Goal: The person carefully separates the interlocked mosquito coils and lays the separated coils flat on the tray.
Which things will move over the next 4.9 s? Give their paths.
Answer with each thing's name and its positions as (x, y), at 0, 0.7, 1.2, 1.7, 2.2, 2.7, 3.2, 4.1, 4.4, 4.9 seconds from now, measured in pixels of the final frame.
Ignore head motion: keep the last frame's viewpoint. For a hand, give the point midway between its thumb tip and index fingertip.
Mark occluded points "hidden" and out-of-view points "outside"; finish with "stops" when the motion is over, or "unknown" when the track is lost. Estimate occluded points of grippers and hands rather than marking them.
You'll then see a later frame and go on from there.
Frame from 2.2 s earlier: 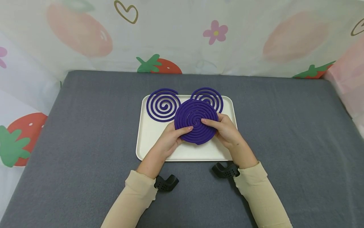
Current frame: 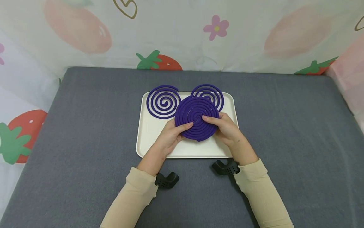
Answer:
left hand: (189, 119) (189, 120) (190, 121) (190, 119) (189, 120) (190, 120) (187, 117) (182, 113) stops
right hand: (199, 117) (199, 117) (199, 117) (196, 117) (195, 119) (195, 119) (197, 116) (203, 111) (211, 105) (211, 107)

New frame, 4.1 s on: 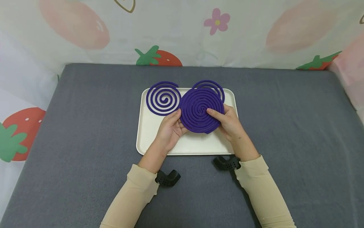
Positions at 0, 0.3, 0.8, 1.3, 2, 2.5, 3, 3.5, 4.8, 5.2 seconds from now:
right hand: (204, 108) (212, 101) (212, 103) (212, 104) (213, 104) (213, 104) (212, 105) (216, 104) (214, 109) (212, 108)

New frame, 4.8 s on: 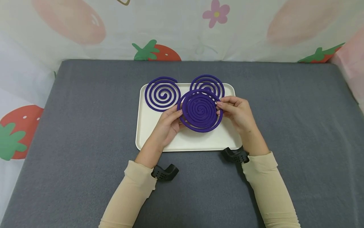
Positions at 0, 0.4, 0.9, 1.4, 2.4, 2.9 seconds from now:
purple spiral mosquito coil: (199, 110) (197, 105) (195, 105) (196, 108) (193, 104) (188, 108)
left hand: (183, 109) (186, 109) (182, 107) (184, 109) (179, 106) (175, 109)

